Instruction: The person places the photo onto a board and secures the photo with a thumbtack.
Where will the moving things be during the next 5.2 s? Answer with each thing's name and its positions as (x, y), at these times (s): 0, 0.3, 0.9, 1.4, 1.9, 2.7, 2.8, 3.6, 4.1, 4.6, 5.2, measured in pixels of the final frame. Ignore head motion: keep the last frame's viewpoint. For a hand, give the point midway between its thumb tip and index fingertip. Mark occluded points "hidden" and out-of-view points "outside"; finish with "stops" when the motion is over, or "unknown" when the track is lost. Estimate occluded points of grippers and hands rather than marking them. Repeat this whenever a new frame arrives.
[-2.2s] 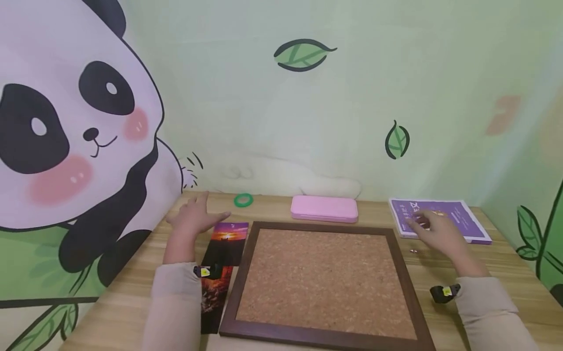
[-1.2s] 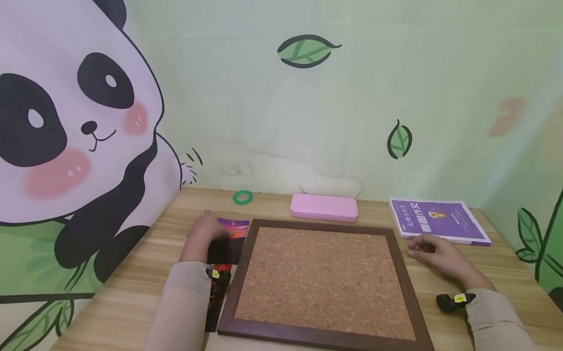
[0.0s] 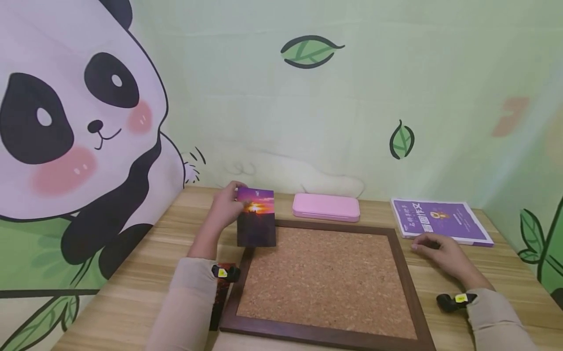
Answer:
purple sunset photo: (256, 216) (270, 224) (286, 249) (285, 257) stops
metal thumbtack: hidden hidden (403, 224) (304, 216) (288, 234) (287, 237) stops
left hand: (247, 193) (261, 199) (276, 223) (276, 232) stops
right hand: (399, 240) (401, 237) (390, 219) (301, 213) (284, 229) stops

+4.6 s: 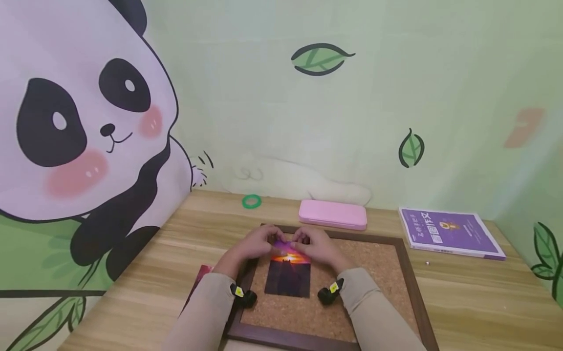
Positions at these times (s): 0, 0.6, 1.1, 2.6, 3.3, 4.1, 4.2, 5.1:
red and orange landscape photo: (196, 285) (196, 285) (196, 285) (196, 285) (196, 285) (226, 271) (228, 264) (228, 263)
left hand: (282, 242) (282, 240) (281, 241) (281, 241) (279, 238) (225, 240) (226, 235) (223, 242)

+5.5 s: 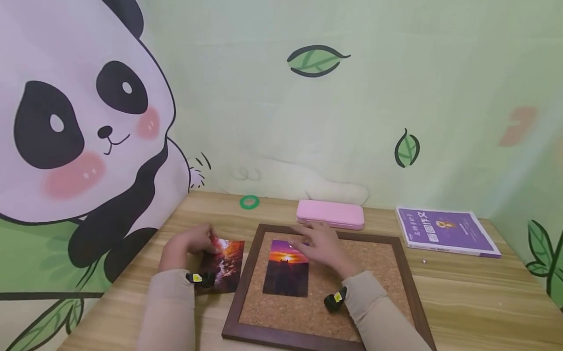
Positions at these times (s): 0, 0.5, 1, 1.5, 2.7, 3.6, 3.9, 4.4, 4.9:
red and orange landscape photo: (221, 265) (221, 237) (251, 233) (307, 241) (340, 269) stops
metal thumbtack: (424, 261) (424, 261) (424, 261) (424, 261) (420, 262) (421, 260) (422, 259) (417, 251) (350, 224)
left hand: (219, 241) (220, 214) (242, 209) (292, 214) (324, 241) stops
right hand: (287, 229) (333, 232) (406, 235) (411, 248) (407, 252) (408, 251) (408, 251) (405, 246) (343, 220)

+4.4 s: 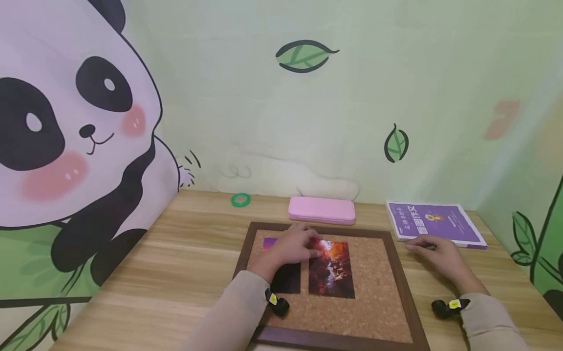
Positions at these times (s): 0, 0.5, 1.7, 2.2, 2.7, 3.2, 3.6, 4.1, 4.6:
metal thumbtack: (407, 245) (341, 220) (329, 243) stops
right hand: (395, 240) (335, 216) (321, 237) stops

